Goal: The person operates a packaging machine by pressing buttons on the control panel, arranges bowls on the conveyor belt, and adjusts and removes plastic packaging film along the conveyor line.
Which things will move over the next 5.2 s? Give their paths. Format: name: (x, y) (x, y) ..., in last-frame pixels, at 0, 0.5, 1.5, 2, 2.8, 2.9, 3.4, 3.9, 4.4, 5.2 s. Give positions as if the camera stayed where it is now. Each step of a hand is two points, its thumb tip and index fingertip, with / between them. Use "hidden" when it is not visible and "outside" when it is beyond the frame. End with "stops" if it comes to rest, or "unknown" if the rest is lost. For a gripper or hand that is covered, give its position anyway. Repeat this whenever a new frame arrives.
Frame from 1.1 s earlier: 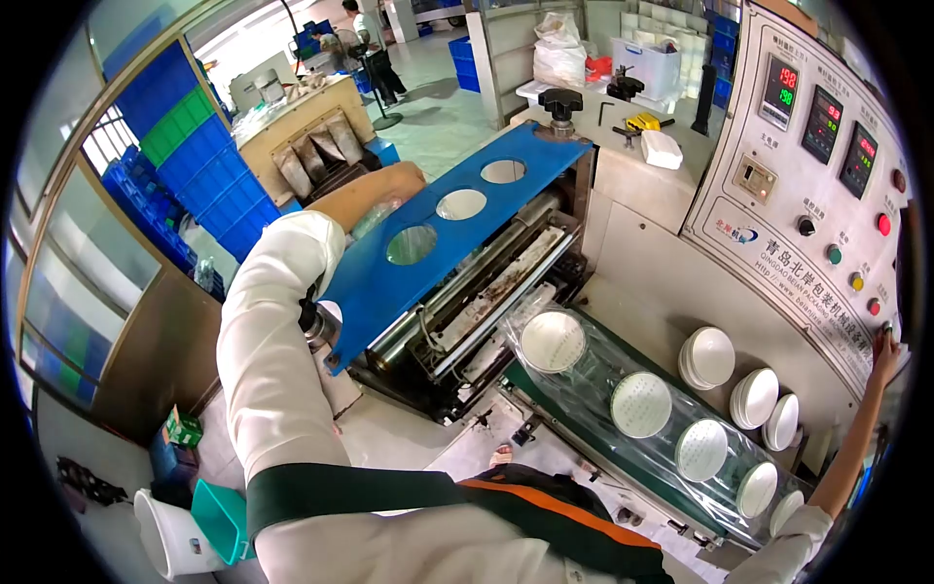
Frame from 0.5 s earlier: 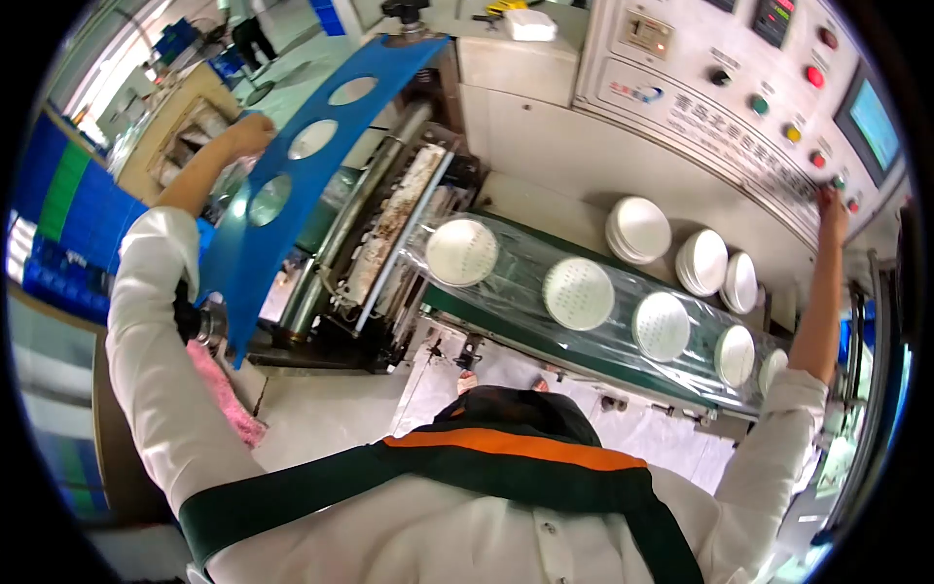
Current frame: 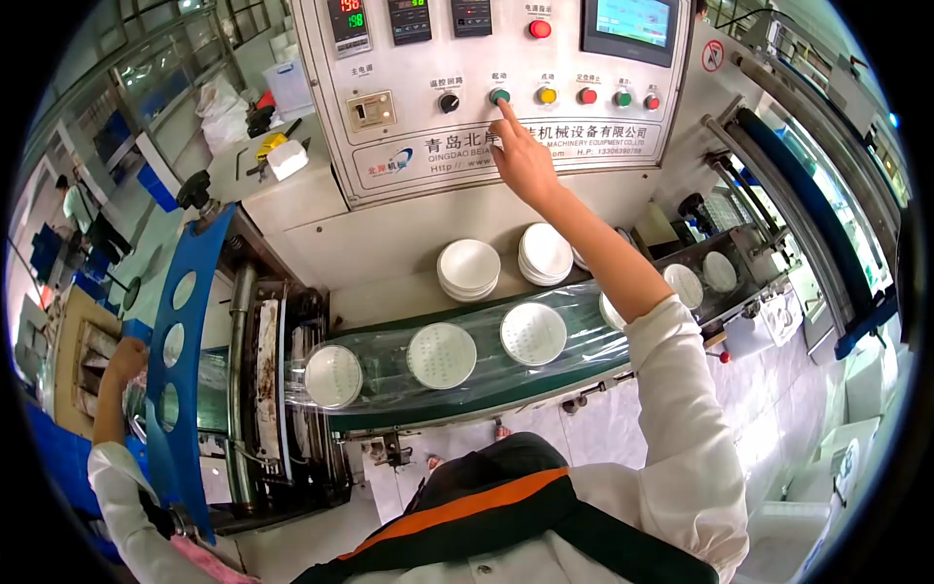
crumpled clear plastic film piece: (136, 401) (132, 397) (139, 389) (131, 400) (130, 392) (125, 395) (109, 494) hidden hidden hidden
left hand: (146, 352)/(142, 361) (143, 355)/(142, 367) (142, 348)/(141, 339) (142, 356)/(142, 358) (138, 343)/(139, 350) (126, 343)/(127, 349) unknown
right hand: (499, 148)/(500, 129) (627, 113)/(633, 108) (634, 98)/(629, 99) (632, 99)/(627, 99) (640, 102)/(633, 101) (646, 104)/(639, 103) (638, 105)/(632, 103) (631, 97)/(629, 97) stops

